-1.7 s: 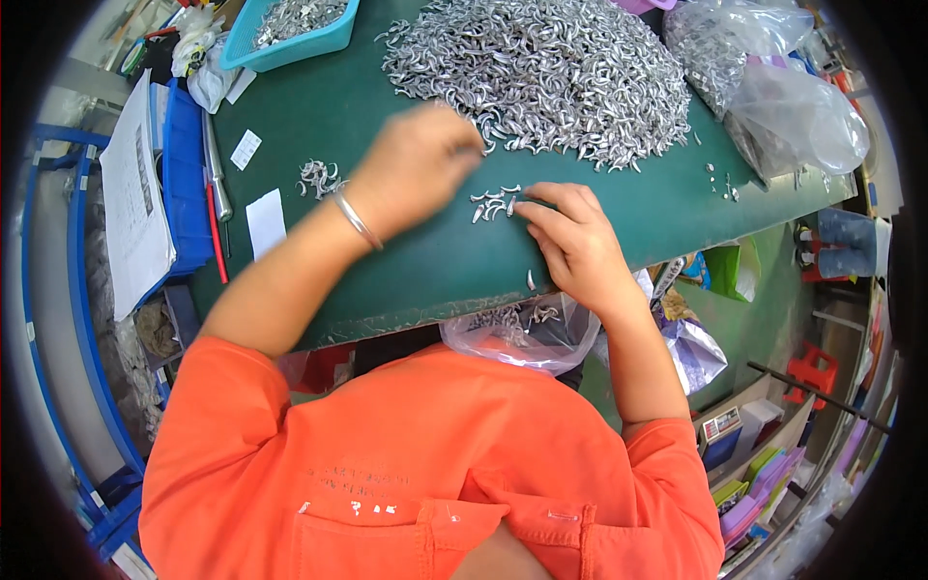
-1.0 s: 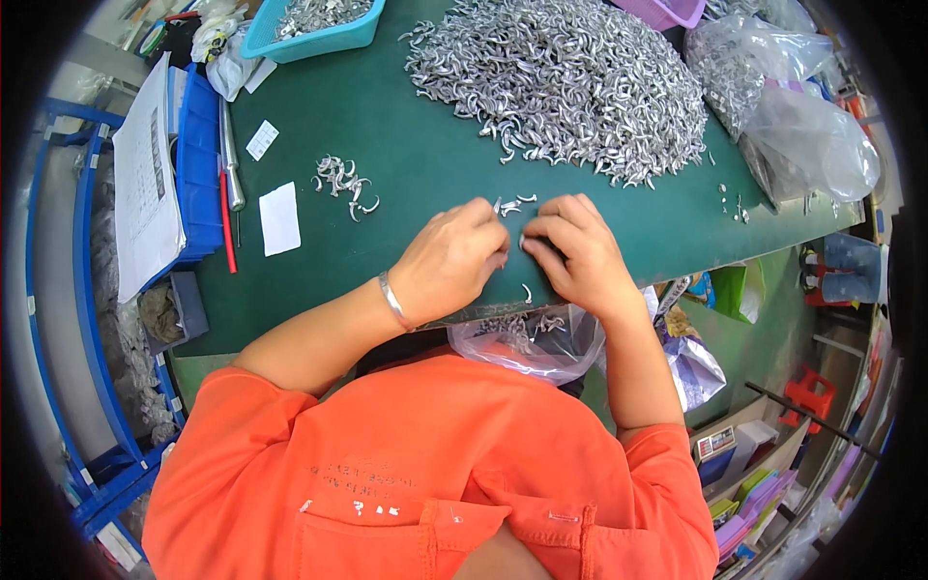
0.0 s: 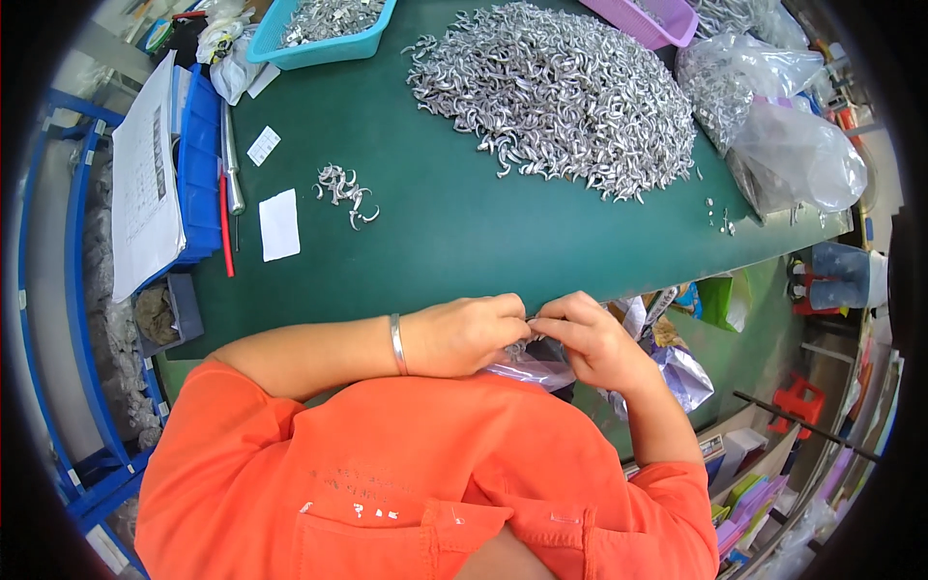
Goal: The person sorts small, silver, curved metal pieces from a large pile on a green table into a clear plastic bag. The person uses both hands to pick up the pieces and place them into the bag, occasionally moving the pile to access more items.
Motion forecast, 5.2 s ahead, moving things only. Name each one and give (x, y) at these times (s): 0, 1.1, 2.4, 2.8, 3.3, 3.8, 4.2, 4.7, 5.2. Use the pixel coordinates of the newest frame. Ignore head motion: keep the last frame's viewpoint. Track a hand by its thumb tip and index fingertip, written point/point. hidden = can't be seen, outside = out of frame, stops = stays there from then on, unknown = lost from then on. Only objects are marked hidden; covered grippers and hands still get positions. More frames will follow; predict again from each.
small bunch of curved silver metal pieces: hidden (530, 213) (527, 194) stops
left hand: (503, 335)/(518, 322) (504, 264)/(515, 247) (501, 282)/(504, 272) (509, 272)/(517, 258) (497, 275)/(510, 250) (502, 282)/(511, 269) (504, 302)/(511, 296) (477, 240)/(498, 220) (488, 288)/(490, 277)
right hand: (564, 333)/(537, 313) (575, 281)/(561, 259) (546, 283)/(549, 272) (547, 280)/(550, 269) (535, 303)/(542, 293) (558, 282)/(557, 271) (544, 304)/(543, 280) (549, 259)/(529, 232) (539, 311)/(538, 297)

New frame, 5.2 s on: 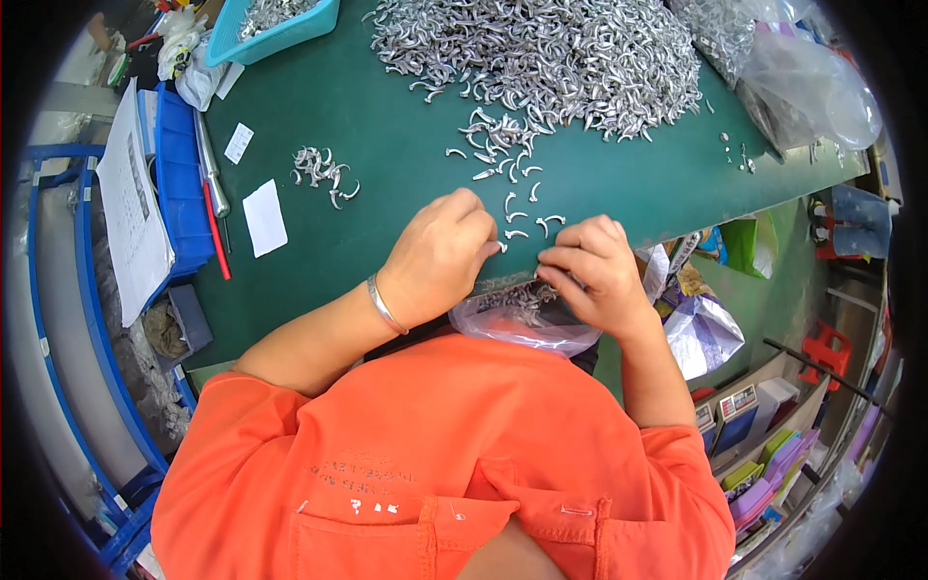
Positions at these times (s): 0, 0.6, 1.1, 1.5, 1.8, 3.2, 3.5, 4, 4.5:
small bunch of curved silver metal pieces: (499, 142) (499, 142) (499, 142) (499, 142) (499, 142) (498, 176) (518, 202) (514, 184) (514, 184)
left hand: (489, 251)/(489, 239) (502, 255)/(509, 233) (472, 220)/(490, 206) (463, 209)/(483, 186) (493, 256)/(494, 248) (483, 180)/(496, 153) (478, 185)/(490, 169) (482, 236)/(492, 223) (490, 266)/(496, 254)
right hand: (548, 270)/(544, 255) (547, 261)/(532, 244) (557, 234)/(527, 215) (577, 208)/(556, 187) (558, 253)/(559, 241) (550, 179)/(522, 152) (565, 219)/(542, 191) (559, 225)/(538, 202) (550, 251)/(547, 241)

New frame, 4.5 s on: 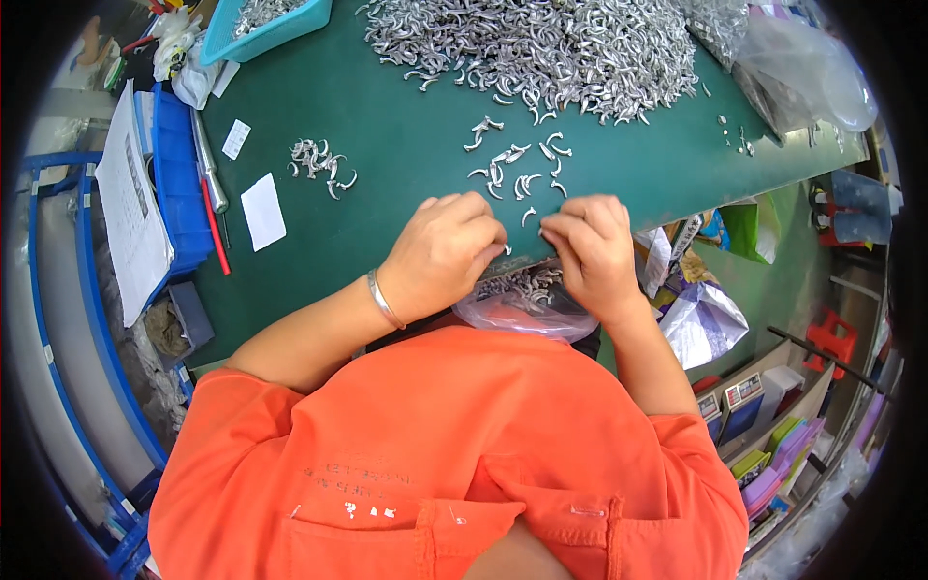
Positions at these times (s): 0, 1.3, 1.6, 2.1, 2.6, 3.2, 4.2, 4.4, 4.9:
small bunch of curved silver metal pieces: (515, 164) (515, 164) (515, 164) (515, 164) (515, 164) (496, 186) (493, 176) stops
left hand: (491, 253)/(497, 240) (516, 203)/(524, 187) (391, 29)/(384, 27) (396, 85)/(398, 72) (514, 269)/(520, 258) (475, 205)/(485, 191) (481, 221)/(487, 210) (479, 228)/(486, 221) (339, 52)/(340, 42)
right hand: (552, 238)/(548, 227) (556, 201)/(550, 181) (564, 168)/(551, 146) (588, 199)/(575, 178) (552, 241)/(546, 227) (546, 234)/(540, 218) (541, 228)/(525, 215) (529, 202)/(502, 187) (581, 204)/(575, 189)

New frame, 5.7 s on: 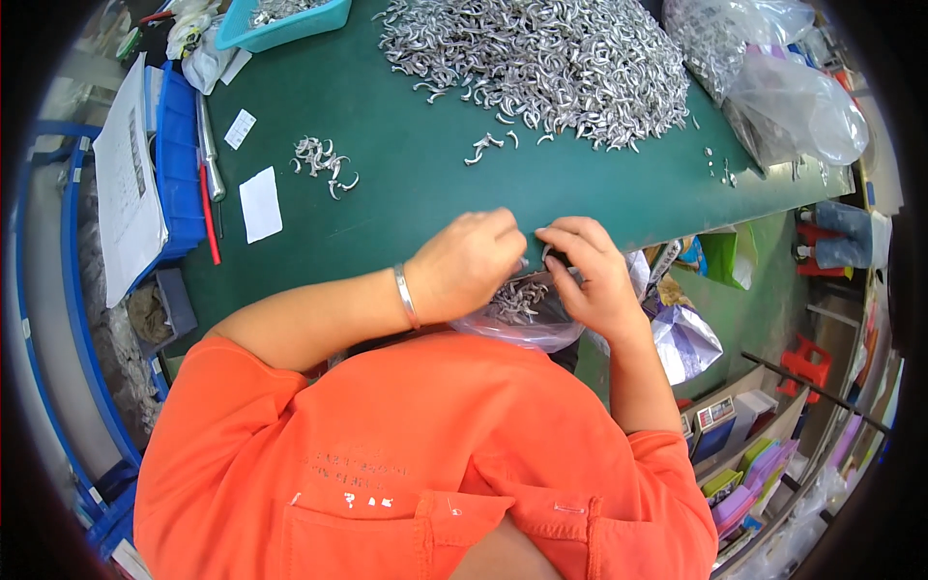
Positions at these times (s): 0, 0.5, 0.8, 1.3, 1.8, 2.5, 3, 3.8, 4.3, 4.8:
small bunch of curved silver metal pieces: hidden (480, 121) (500, 162) (496, 151) (496, 151) (496, 151) (496, 151) (496, 152) (492, 141) (492, 141)
left hand: (512, 268)/(513, 261) (418, 91)/(437, 70) (468, 173)/(480, 150) (485, 217)/(493, 210) (524, 238)/(538, 226) (315, 0)/outside (497, 227)/(497, 205) (483, 186)/(487, 169) (483, 223)/(483, 213) (475, 199)/(482, 181)
right hand: (551, 264)/(540, 247) (531, 156)/(497, 126) (568, 215)/(539, 185) (554, 228)/(555, 214) (560, 218)/(554, 203) (555, 241)/(551, 226) (527, 250)/(522, 233) (527, 191)/(509, 174) (535, 213)/(536, 204) (557, 197)/(550, 179)

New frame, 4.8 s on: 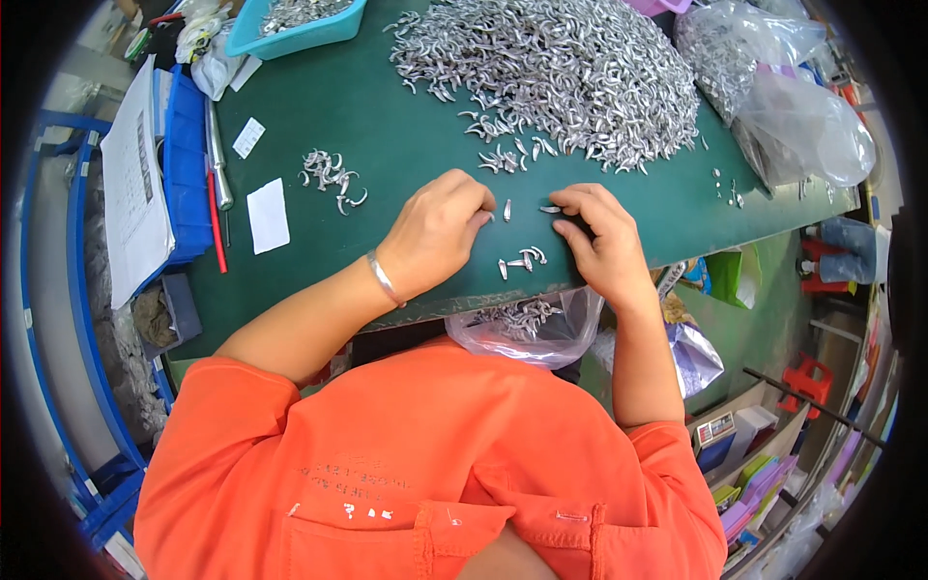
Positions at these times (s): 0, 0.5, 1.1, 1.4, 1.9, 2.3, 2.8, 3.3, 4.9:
small bunch of curved silver metal pieces: (503, 159) (503, 159) (518, 217) (515, 223) (525, 227) (523, 228) (523, 228) (523, 228) (518, 260)
left hand: (485, 218)/(492, 201) (510, 310)/(531, 283) (486, 232)/(502, 218) (490, 239)/(496, 225) (502, 253)/(506, 234) (500, 246)/(505, 221) (500, 248)/(504, 227) (508, 250)/(514, 234) (493, 287)/(505, 256)
right hand: (566, 219)/(560, 201) (567, 279)/(535, 257) (562, 244)/(539, 219) (539, 241)/(539, 223) (633, 305)/(625, 290) unknown

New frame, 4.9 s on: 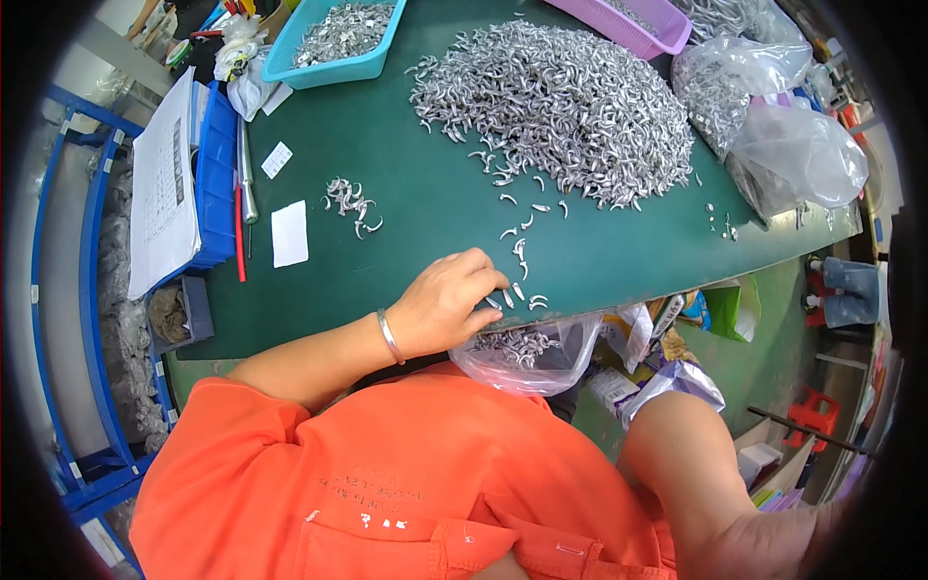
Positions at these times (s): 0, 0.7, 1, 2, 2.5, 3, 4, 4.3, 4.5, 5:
small bunch of curved silver metal pieces: (516, 290) (518, 292) (518, 292) (525, 270) (527, 270) (527, 270) (509, 317) hidden hidden hidden
small bunch of curved silver metal pieces: hidden hidden hidden hidden hidden hidden hidden (516, 175) (494, 163) (524, 263)
left hand: (492, 315)/(504, 286) (492, 310)/(505, 286) (497, 313)/(515, 281) (488, 262)/(502, 247) (502, 308)/(514, 267) (494, 301)/(505, 269) (497, 303)/(501, 293) (480, 284)/(493, 267) (462, 157)/(481, 140) (487, 286)/(499, 267)

